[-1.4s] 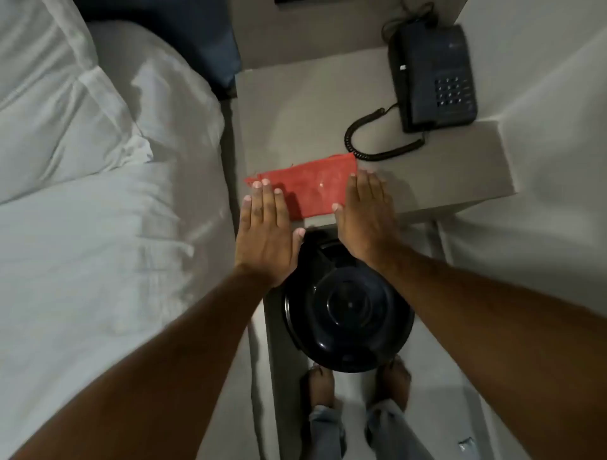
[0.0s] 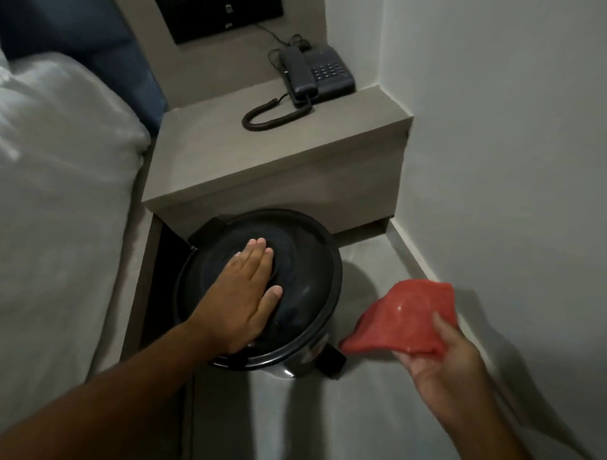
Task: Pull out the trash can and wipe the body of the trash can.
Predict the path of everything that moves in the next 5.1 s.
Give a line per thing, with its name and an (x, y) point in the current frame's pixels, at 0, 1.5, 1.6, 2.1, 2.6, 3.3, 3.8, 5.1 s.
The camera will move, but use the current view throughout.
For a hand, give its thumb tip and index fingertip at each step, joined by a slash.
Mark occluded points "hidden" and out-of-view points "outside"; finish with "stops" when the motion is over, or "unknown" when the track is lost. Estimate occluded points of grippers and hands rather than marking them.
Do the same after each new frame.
red rag: (406, 320) (421, 344) (412, 335) (389, 277) (336, 313) (354, 271) (326, 323) (350, 300)
black pedal trash can: (263, 292) (337, 363) (332, 357) (299, 320) (315, 314) (309, 310) (278, 298) (285, 294)
left hand: (278, 287)/(269, 247) (294, 317)/(271, 258) (290, 308)/(275, 257) (262, 283)/(237, 236) (275, 286)/(261, 243) (278, 280)/(265, 237) (228, 259)/(206, 226) (225, 368)/(224, 233)
right hand: (427, 312)/(420, 299) (412, 351)/(397, 343) (402, 340)/(378, 335) (384, 282)/(368, 280) (291, 317)/(305, 276) (345, 265)/(340, 281) (286, 336)/(297, 298) (313, 289)/(336, 263)

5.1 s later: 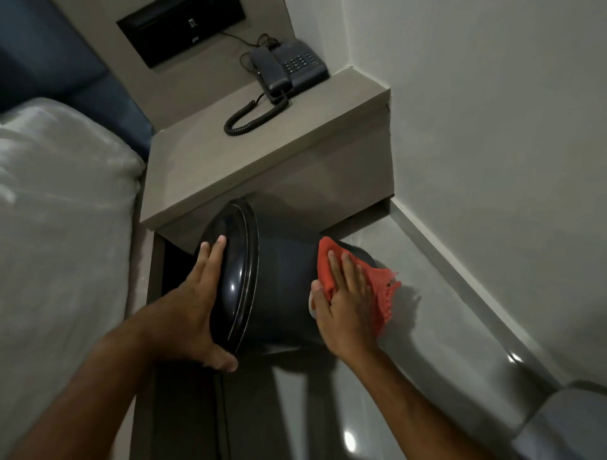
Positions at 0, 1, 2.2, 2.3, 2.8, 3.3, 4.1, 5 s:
red rag: (356, 284) (346, 290) (347, 265) (353, 266) (383, 285) (400, 308) (335, 241) (394, 258)
black pedal trash can: (283, 285) (267, 284) (302, 289) (306, 290) (301, 288) (306, 278) (300, 276) (302, 273)
left hand: (238, 367)/(218, 236) (246, 361)/(267, 260) (287, 277)/(261, 234) (290, 294)/(262, 225) (273, 284)/(246, 224) (291, 264)/(254, 230) (292, 252)/(248, 230) (293, 250)/(251, 231)
right hand: (318, 279)/(338, 250) (342, 272)/(336, 262) (321, 264)/(328, 227) (329, 261)/(336, 228) (365, 296)/(371, 260) (381, 318)/(396, 289) (309, 247)/(315, 218) (385, 250)/(400, 241)

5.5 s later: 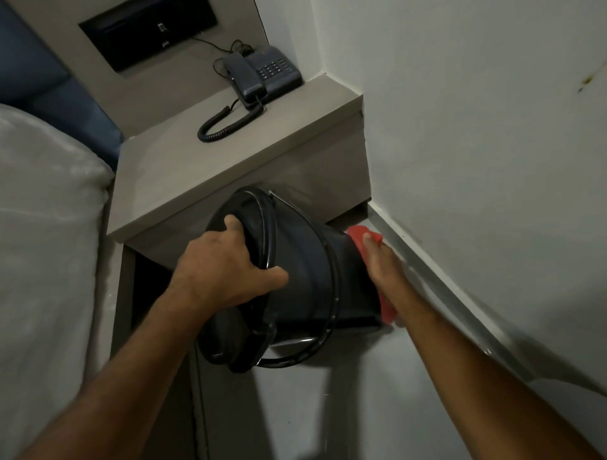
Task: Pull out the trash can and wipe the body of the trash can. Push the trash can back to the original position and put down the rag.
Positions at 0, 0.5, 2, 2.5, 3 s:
red rag: (372, 266) (356, 264) (259, 319) (34, 56) (132, 132)
black pedal trash can: (286, 280) (296, 312) (236, 261) (222, 258) (222, 258)
left hand: (283, 273)/(242, 224) (216, 401)/(216, 287) (238, 341)/(249, 283) outside/(55, 117) (114, 151)/(98, 143)
right hand: (362, 233)/(363, 244) (361, 255)/(357, 266) (263, 267)/(261, 269) outside/(73, 33) (182, 115)/(173, 113)

